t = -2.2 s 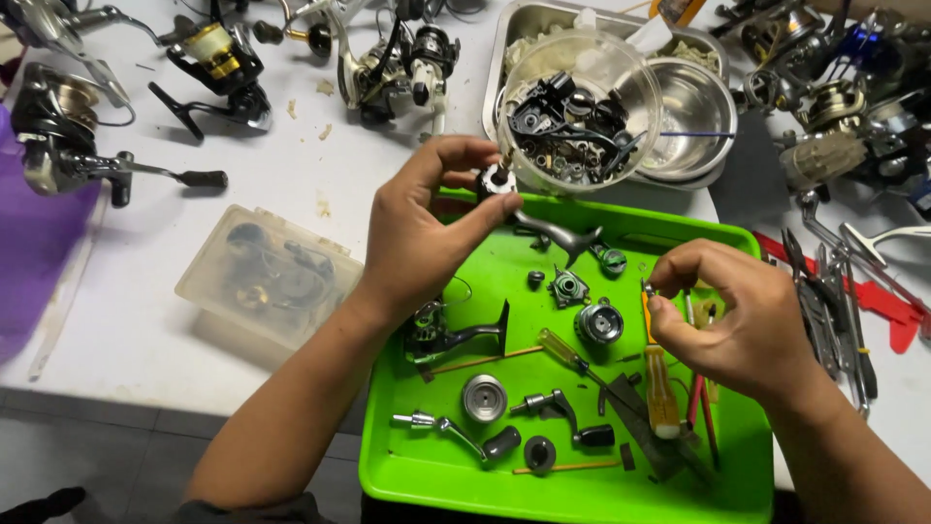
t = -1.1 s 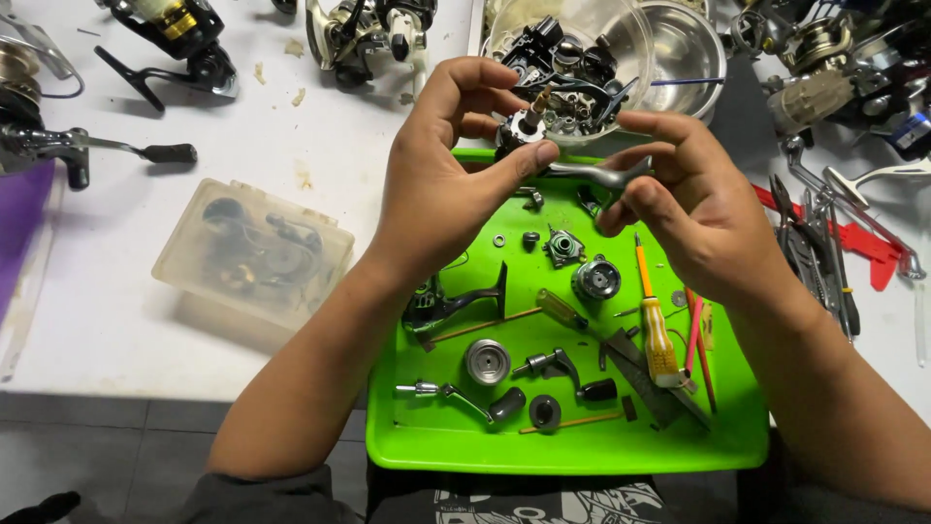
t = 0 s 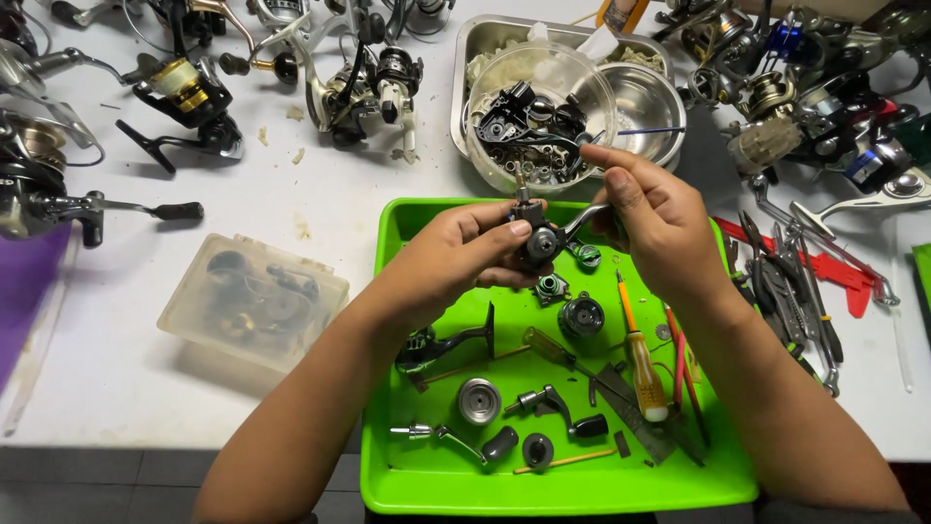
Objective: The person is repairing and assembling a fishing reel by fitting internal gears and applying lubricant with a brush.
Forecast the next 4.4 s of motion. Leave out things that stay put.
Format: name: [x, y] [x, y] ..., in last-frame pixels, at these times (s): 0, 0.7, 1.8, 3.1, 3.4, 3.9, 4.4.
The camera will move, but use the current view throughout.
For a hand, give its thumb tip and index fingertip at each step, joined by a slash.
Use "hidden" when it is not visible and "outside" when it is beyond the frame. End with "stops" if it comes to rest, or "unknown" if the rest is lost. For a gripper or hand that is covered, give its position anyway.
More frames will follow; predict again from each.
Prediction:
dark fishing reel body with shaft and foot: [541, 237] [506, 206] [493, 187] stops
small black reel side cover: [550, 288] [550, 288] [550, 288] [552, 280] [579, 280] [570, 262] [554, 265]
left hand: [529, 229]/[549, 209] [495, 200]/[510, 177] [478, 186]/[492, 160] stops
right hand: [615, 174]/[584, 152] [648, 167]/[663, 125] [581, 276]/[574, 261] [558, 298]/[549, 276] [593, 282]/[565, 267] [581, 253]/[558, 238] [562, 259]/[548, 238]

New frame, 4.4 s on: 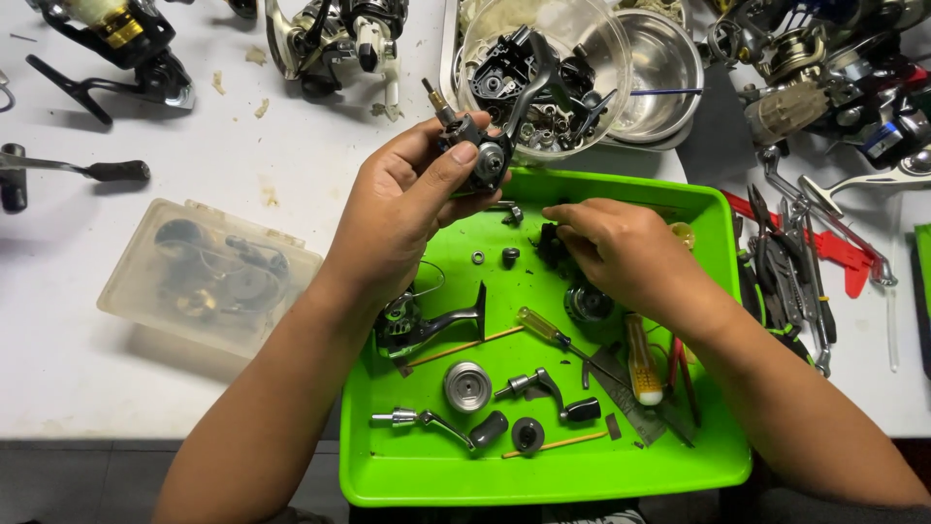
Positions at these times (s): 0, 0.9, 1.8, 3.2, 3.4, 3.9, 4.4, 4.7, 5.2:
dark fishing reel body with shaft and foot: [484, 153] [483, 154] [482, 152] [489, 159] [489, 160] [511, 164] [502, 166] [508, 167] [491, 169]
small black reel side cover: [551, 243] [554, 234] [553, 234] [550, 246] [555, 246] [561, 177] [530, 174] [532, 177] [509, 175]
left hand: [469, 154]/[484, 118] [468, 153]/[483, 118] [467, 150]/[481, 118] [475, 153]/[492, 123] [472, 155]/[492, 124] [488, 174]/[504, 139] [495, 186]/[507, 144] [498, 190]/[510, 143] [502, 197]/[482, 128]
right hand: [561, 237]/[546, 213] [574, 241]/[558, 228] [560, 250]/[548, 216] [546, 264]/[550, 229] [554, 265]/[553, 230] [555, 205]/[560, 152] [525, 192]/[529, 146] [522, 193]/[532, 148] [514, 210]/[542, 131]

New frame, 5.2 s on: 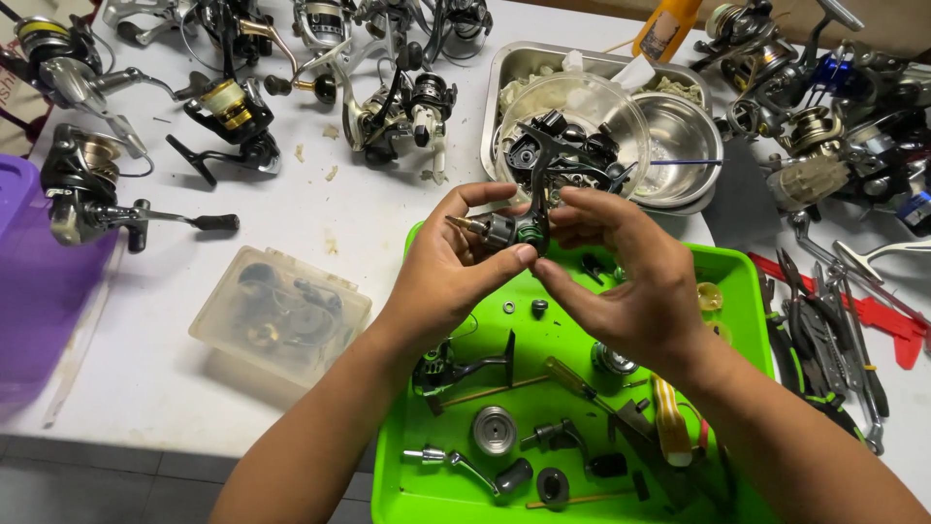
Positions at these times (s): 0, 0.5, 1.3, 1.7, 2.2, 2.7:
dark fishing reel body with shaft and foot: [519, 229] [523, 245] [522, 248] [527, 253] [526, 246] [522, 238]
small black reel side cover: [534, 234] [539, 250] [539, 251] [541, 259] [541, 252] [535, 245]
left hand: [528, 253]/[514, 194] [534, 271]/[498, 154] [545, 273]/[473, 148] [547, 280]/[480, 149] [546, 276]/[474, 144] [542, 269]/[485, 150]
right hand: [539, 264]/[563, 199] [555, 263]/[586, 220] [556, 253]/[558, 246] [554, 255]/[554, 251] [552, 250]/[561, 242] [549, 245]/[563, 243]

